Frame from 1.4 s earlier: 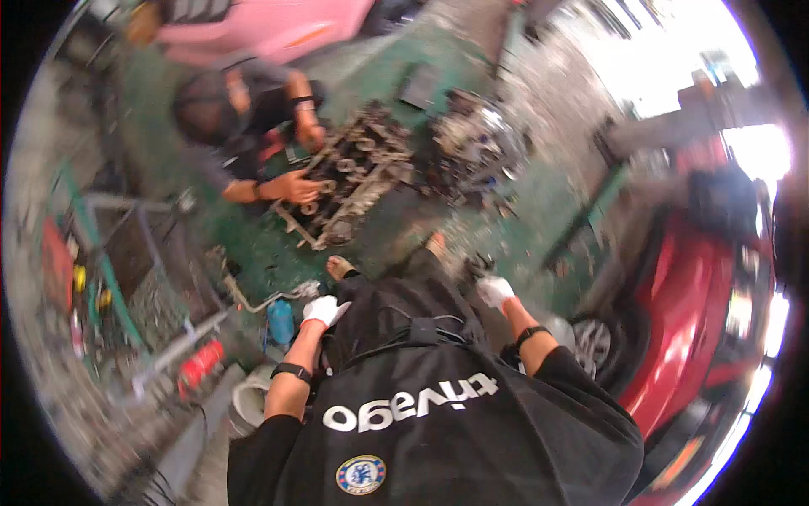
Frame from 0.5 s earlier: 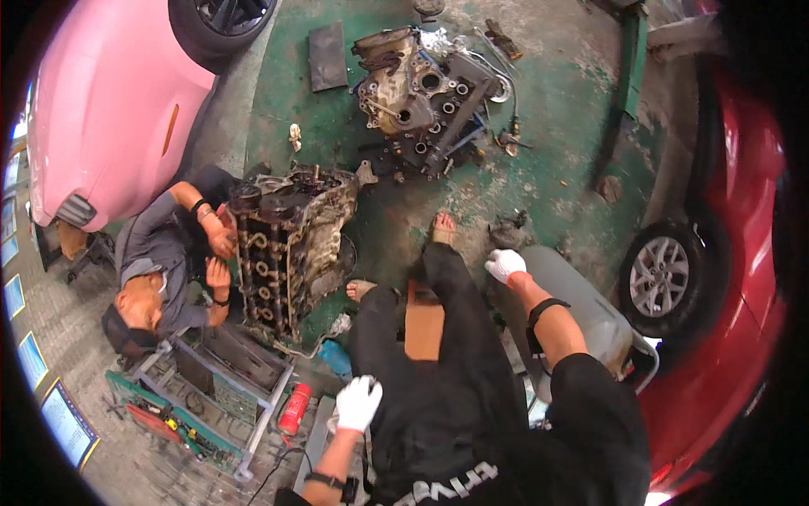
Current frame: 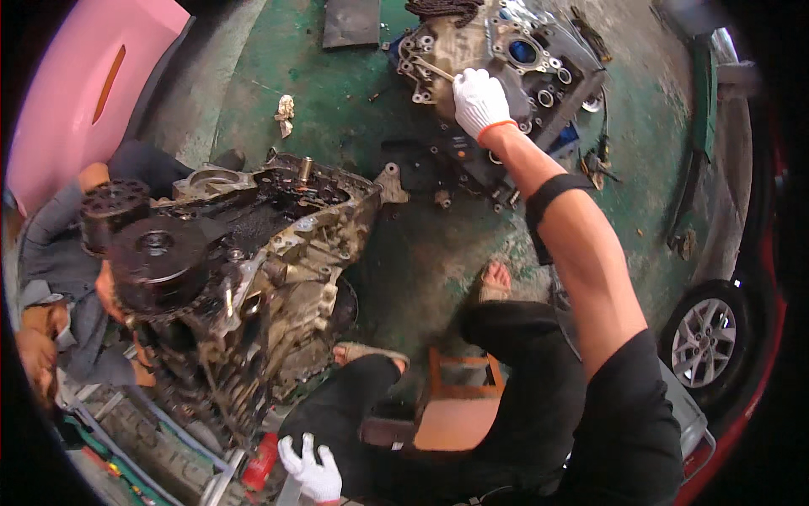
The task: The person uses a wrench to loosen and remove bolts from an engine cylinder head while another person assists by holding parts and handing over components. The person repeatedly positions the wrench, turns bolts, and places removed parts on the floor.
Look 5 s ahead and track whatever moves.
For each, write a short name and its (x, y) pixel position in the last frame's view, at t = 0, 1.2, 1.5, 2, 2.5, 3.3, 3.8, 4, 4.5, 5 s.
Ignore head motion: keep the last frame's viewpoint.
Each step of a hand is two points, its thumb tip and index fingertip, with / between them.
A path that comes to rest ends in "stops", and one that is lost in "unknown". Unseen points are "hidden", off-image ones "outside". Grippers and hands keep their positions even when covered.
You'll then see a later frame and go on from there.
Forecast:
silver combination wrench: (445, 75) outside outside outside (277, 439) (359, 309) (307, 371) hidden hidden hidden
left hand: (321, 447)/(307, 437) outside/(364, 484) outside outside (347, 435)/(360, 405) (230, 394)/(250, 382) (219, 410)/(234, 401) (217, 409)/(231, 399) (216, 411)/(230, 403) (253, 419)/(273, 391)
right hand: (464, 97)/(463, 86) outside outside outside (300, 433)/(315, 414) (404, 309)/(387, 232) (345, 367)/(310, 295) (329, 370)/(323, 279) (324, 389)/(319, 363) (349, 381)/(342, 356)

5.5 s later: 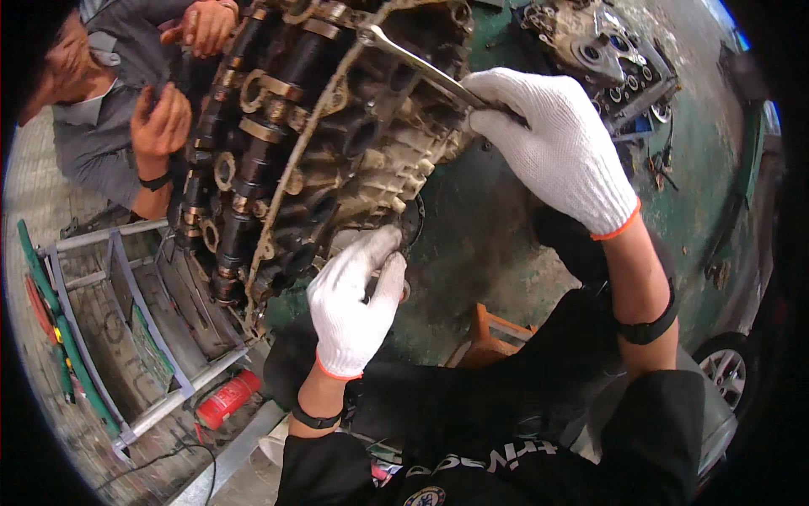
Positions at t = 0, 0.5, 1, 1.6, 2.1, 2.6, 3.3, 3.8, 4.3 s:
silver combination wrench: (442, 82) (433, 96) (401, 161) (434, 192) hidden hidden (293, 235) (333, 240) (375, 238)
left hand: (389, 257)/(385, 232) (339, 246)/(312, 209) (351, 257)/(324, 222) (347, 257)/(324, 227) (342, 320)/(301, 244) (309, 265)/(353, 235) (198, 224)/(210, 197) (224, 232)/(262, 211) (312, 209)/(330, 222)
right hand: (484, 117)/(472, 93) (451, 137)/(429, 107) (428, 186)/(395, 148) (461, 188)/(456, 179) (385, 277)/(393, 258) (385, 295)/(388, 285) (378, 247)/(393, 238) (405, 253)/(420, 243) (630, 184)/(627, 178)

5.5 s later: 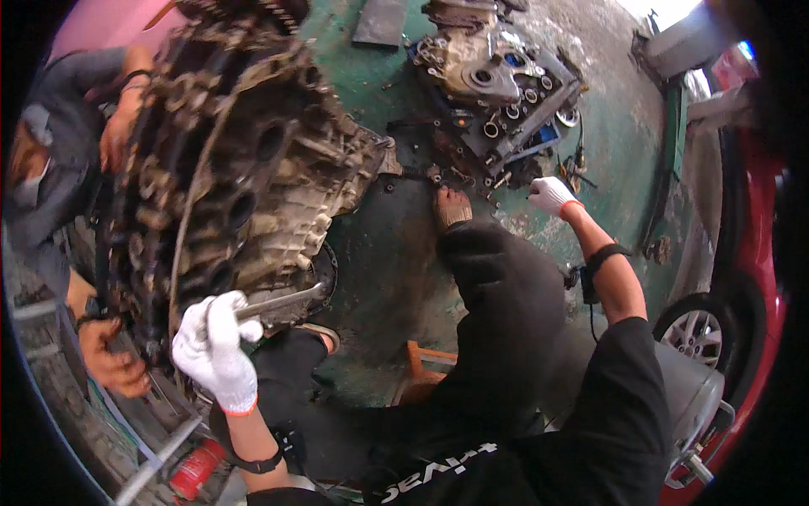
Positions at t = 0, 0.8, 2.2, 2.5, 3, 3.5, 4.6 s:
silver combination wrench: (268, 305) (235, 388) hidden hidden hidden hidden hidden
small steel bolt: hidden (162, 321) (175, 270) (162, 324) (153, 335) stops
left hand: (215, 299)/(230, 300) (207, 378)/(212, 367) (310, 366)/(291, 351) (310, 368)/(292, 358) (313, 368)/(299, 361) (314, 370)/(302, 365) (312, 368)/(296, 355)
right hand: (530, 198)/(535, 191) (200, 342)/(153, 291) (185, 270)/(164, 238) (171, 328)/(144, 311) (161, 328)/(135, 326) (162, 323)/(137, 331) (168, 330)/(142, 326)

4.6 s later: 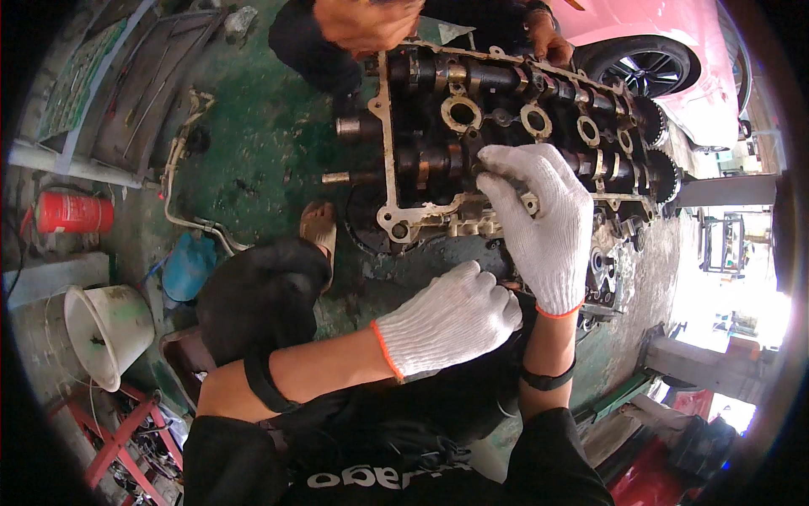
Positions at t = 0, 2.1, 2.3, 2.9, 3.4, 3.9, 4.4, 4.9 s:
silver combination wrench: hidden (515, 197) (514, 201) (532, 201) (517, 201) (651, 215) (594, 217) (530, 208)
left hand: (500, 323)/(498, 305) (468, 190)/(463, 136) (467, 184)/(463, 133) (463, 186)/(466, 137) (467, 185)/(466, 141) (465, 186)/(466, 138) (473, 178)/(469, 150) (471, 205)/(483, 154)
right hand: (489, 182)/(487, 147) (528, 233)/(530, 187) (532, 235)/(535, 192) (537, 245)/(540, 189) (544, 251)/(520, 230) (665, 279)/(645, 177) (552, 222)/(570, 204) (540, 228)/(541, 180)

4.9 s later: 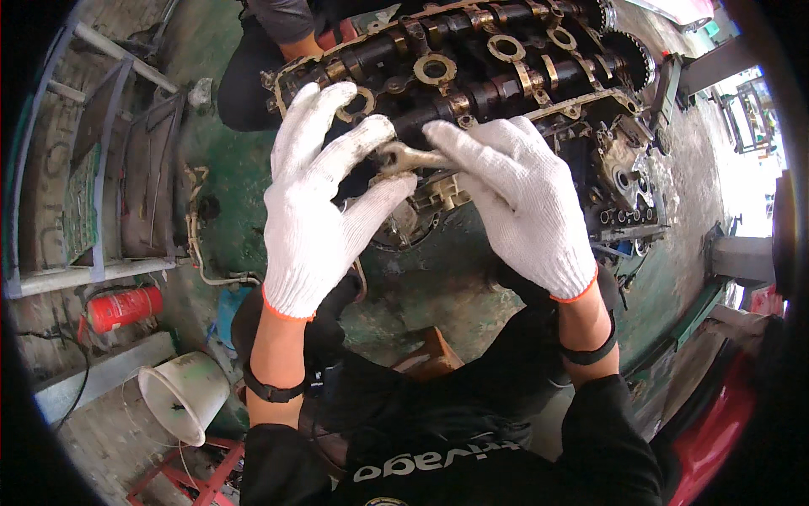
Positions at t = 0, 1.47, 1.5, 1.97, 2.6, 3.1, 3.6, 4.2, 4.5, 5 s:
silver combination wrench: (445, 161) (486, 143) (486, 144) (492, 156) (513, 152) (511, 160) (504, 176) (463, 193) (442, 232) (521, 160)
small steel bolt: (386, 158) hidden hidden (327, 138) (402, 144) (406, 140) (411, 136) (393, 142) hidden hidden
left hand: (392, 183)/(376, 132) (350, 152)/(352, 124) (352, 151)/(353, 122) (316, 121)/(323, 83) (411, 138)/(411, 92) (409, 153)/(418, 127) (412, 156)/(410, 124) (413, 161)/(416, 124) (420, 153)/(418, 126) (419, 148)/(422, 116)
right hand: (474, 175)/(437, 129) (494, 166)/(489, 140) (493, 168)/(489, 142) (501, 180)/(494, 156) (523, 181)/(519, 159) (523, 183)/(518, 162) (520, 192)/(513, 169) (476, 213)/(475, 201) (450, 258)/(433, 250) (521, 165)/(499, 156)

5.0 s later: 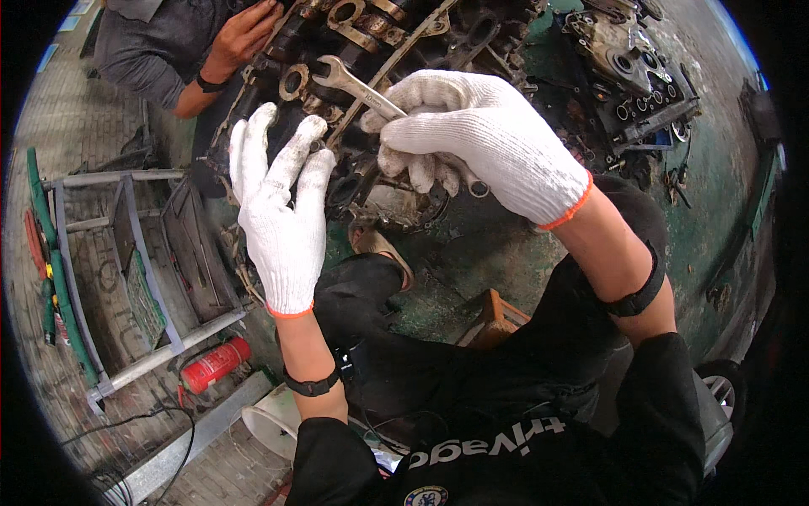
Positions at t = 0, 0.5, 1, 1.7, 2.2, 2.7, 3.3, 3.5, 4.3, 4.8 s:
silver combination wrench: (398, 120) (404, 108) (404, 110) (369, 160) (357, 178) (384, 178) (553, 133) (542, 117) (539, 114) (537, 136)
left hand: (319, 157)/(308, 129) (312, 162)/(303, 136) (317, 171)/(313, 145) (300, 156)/(293, 143) (284, 166)/(283, 135) (304, 177)/(304, 146) (475, 222)/(481, 202) (462, 228)/(465, 211) (463, 229)/(463, 214) (487, 219)/(488, 202)
right hand: (391, 129)/(377, 128) (397, 115)/(386, 121) (408, 122)/(398, 130) (380, 171)/(381, 167) (373, 190)/(371, 177) (402, 195)/(395, 179) (550, 133)/(551, 135) (542, 122)/(545, 115) (539, 118)/(540, 116) (535, 135)/(539, 140)

